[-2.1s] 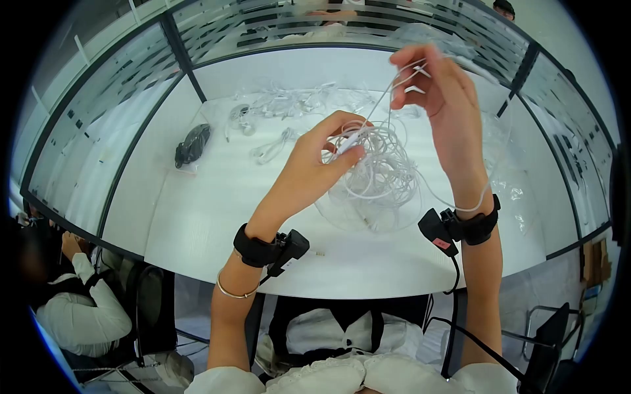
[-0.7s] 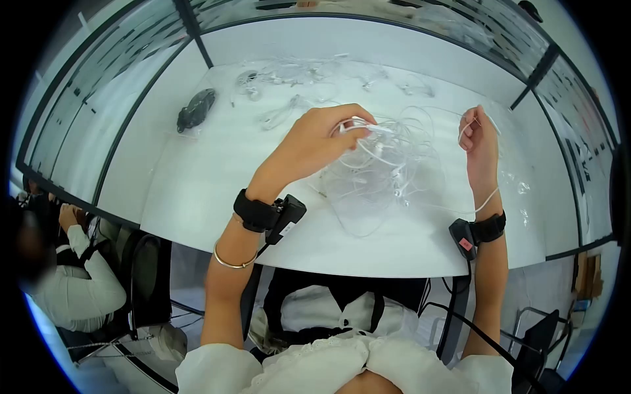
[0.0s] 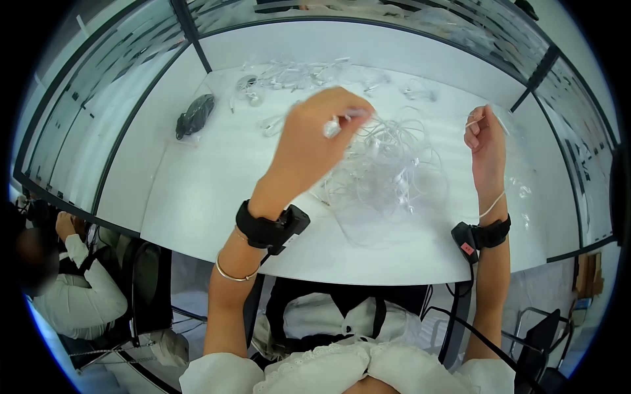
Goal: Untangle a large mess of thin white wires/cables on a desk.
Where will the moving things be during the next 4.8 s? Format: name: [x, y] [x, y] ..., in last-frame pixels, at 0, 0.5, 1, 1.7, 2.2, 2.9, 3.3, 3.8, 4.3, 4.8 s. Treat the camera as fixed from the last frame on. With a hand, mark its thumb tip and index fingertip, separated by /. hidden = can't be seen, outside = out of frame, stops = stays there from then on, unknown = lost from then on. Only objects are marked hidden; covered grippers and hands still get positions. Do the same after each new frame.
tangled bundle of white cables: [380, 165] [375, 100] [373, 136] [405, 124] [371, 119] [425, 139] [405, 135] [389, 121] [387, 120] [398, 133]
left hand: [364, 118]/[366, 113] [240, 7]/[251, 9] [344, 40]/[347, 44] [400, 28]/[387, 26] outside outside/[246, 10] [339, 15]/[308, 27] [362, 35]/[341, 45] [336, 24]/[324, 30] [369, 20]/[354, 41]
right hand: [490, 106]/[476, 122] [541, 104]/[517, 100] [465, 197]/[447, 160] [441, 49]/[420, 59] [388, 123]/[389, 118] [486, 114]/[488, 138] [436, 114]/[433, 98] [369, 122]/[364, 115] [392, 87]/[392, 96] [401, 96]/[400, 94]

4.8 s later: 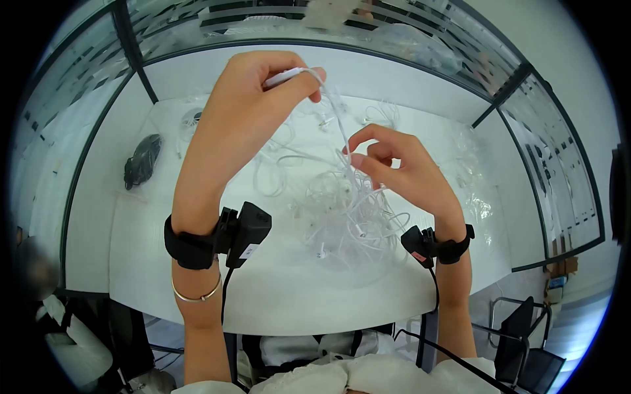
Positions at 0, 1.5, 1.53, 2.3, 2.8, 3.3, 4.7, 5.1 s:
tangled bundle of white cables: [353, 217] [349, 250] [349, 252] [341, 260] [335, 264] [339, 263] [347, 269] [338, 255]
left hand: [321, 74]/[300, 103] [290, 81]/[282, 129] [288, 82]/[281, 127] [290, 114]/[281, 108] [275, 134]/[304, 86] [330, 244]/[333, 197] [337, 239]/[325, 239] [284, 201]/[289, 209]
right hand: [358, 160]/[355, 154] [350, 146]/[350, 138] [352, 145]/[353, 131] [326, 188]/[332, 178] [336, 211]/[342, 200] [339, 224]/[350, 218] [442, 185]/[413, 199] [406, 192]/[399, 185]

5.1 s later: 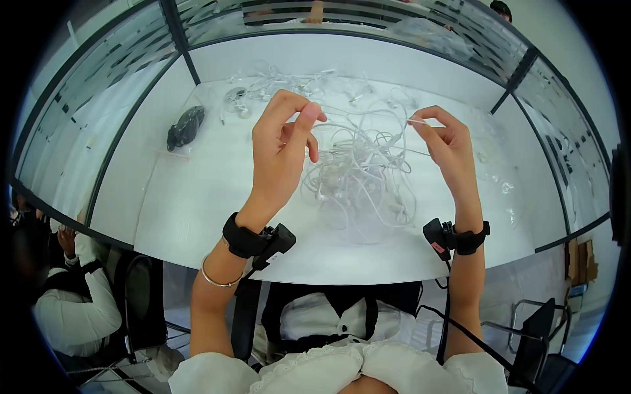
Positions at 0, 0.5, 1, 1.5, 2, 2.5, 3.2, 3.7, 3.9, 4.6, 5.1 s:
tangled bundle of white cables: [360, 172] [360, 170] [367, 176] [359, 174] [356, 174] [362, 177] [352, 169] [352, 183] [351, 183] [366, 174] [356, 159]
left hand: [316, 106]/[319, 122] [267, 91]/[277, 108] [349, 157]/[355, 143] [340, 142]/[346, 136] [326, 140]/[334, 137] [354, 145]/[335, 154] [299, 96]/[318, 131] [308, 103]/[325, 130] [317, 110]/[328, 134] [334, 148]/[328, 162] [251, 83]/[280, 102]
right hand: [416, 124]/[412, 124] [413, 122]/[398, 137] [407, 132]/[390, 149] [395, 196]/[372, 125] [384, 157]/[366, 112] [384, 140]/[387, 153] [390, 118]/[391, 125] [372, 133]/[366, 137] [364, 140]/[365, 142] [423, 101]/[410, 116] [439, 84]/[410, 111]

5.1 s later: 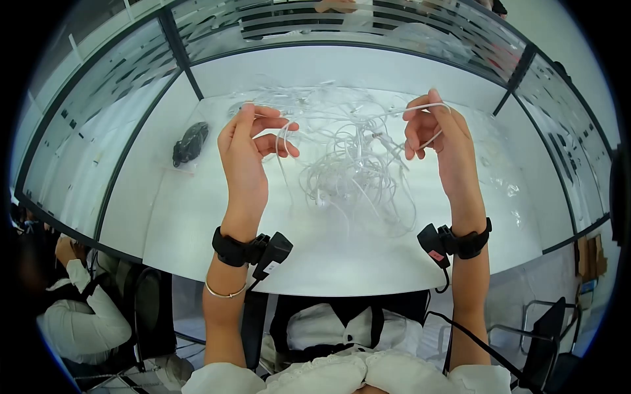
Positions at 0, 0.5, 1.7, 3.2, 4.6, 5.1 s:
tangled bundle of white cables: [355, 172] [344, 185] [337, 193] [391, 192] [360, 188] [372, 193]
left hand: [248, 101]/[278, 118] [260, 107]/[288, 126] [284, 136]/[299, 126] [386, 77]/[387, 80] [341, 135]/[349, 142] [372, 164]/[370, 152]
right hand: [435, 91]/[407, 121] [387, 163]/[375, 119] [362, 187]/[351, 171] [398, 122]/[383, 118] [413, 117]/[399, 130] [383, 152]/[375, 136]

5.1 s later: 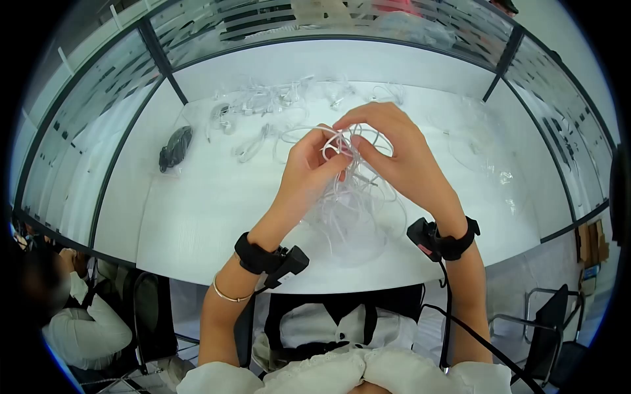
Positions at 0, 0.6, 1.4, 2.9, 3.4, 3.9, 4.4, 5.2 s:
tangled bundle of white cables: [350, 187] [335, 191] [332, 184] [330, 180] [321, 188] [340, 184] [343, 184] [366, 193]
left hand: [349, 157]/[346, 145] [324, 155]/[331, 146] [314, 152]/[310, 142] [296, 132]/[294, 128] [274, 125]/[277, 126] [312, 133]/[318, 130] [232, 108]/[243, 110] outside/[267, 6]
right hand: [358, 143]/[348, 127] [373, 143]/[375, 145] [343, 118]/[329, 105] [345, 91]/[337, 116] [410, 134]/[406, 140] [335, 134]/[344, 135] [393, 131]/[395, 139] [391, 135]/[391, 115]

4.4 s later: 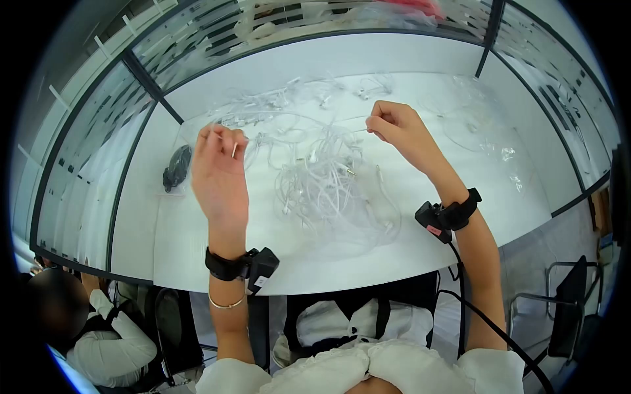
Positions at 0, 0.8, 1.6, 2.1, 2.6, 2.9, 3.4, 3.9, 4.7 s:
tangled bundle of white cables: [323, 185] [335, 194] [347, 197] [335, 192] [339, 199] [338, 198] [331, 187] [294, 165] [341, 201]
left hand: [208, 132]/[219, 132] [166, 34]/[206, 42] [351, 177]/[338, 165] [314, 166]/[322, 163] [325, 173]/[340, 166] [334, 192]/[344, 173] [311, 167]/[315, 155] [229, 132]/[234, 132] [332, 197]/[331, 171]
right hand: [371, 124]/[376, 131] [358, 131]/[358, 110] [401, 82]/[375, 118] [439, 78]/[411, 104] [463, 65]/[418, 95] [448, 78]/[406, 109] [465, 76]/[434, 103] [519, 82]/[494, 94] [384, 184]/[376, 181]

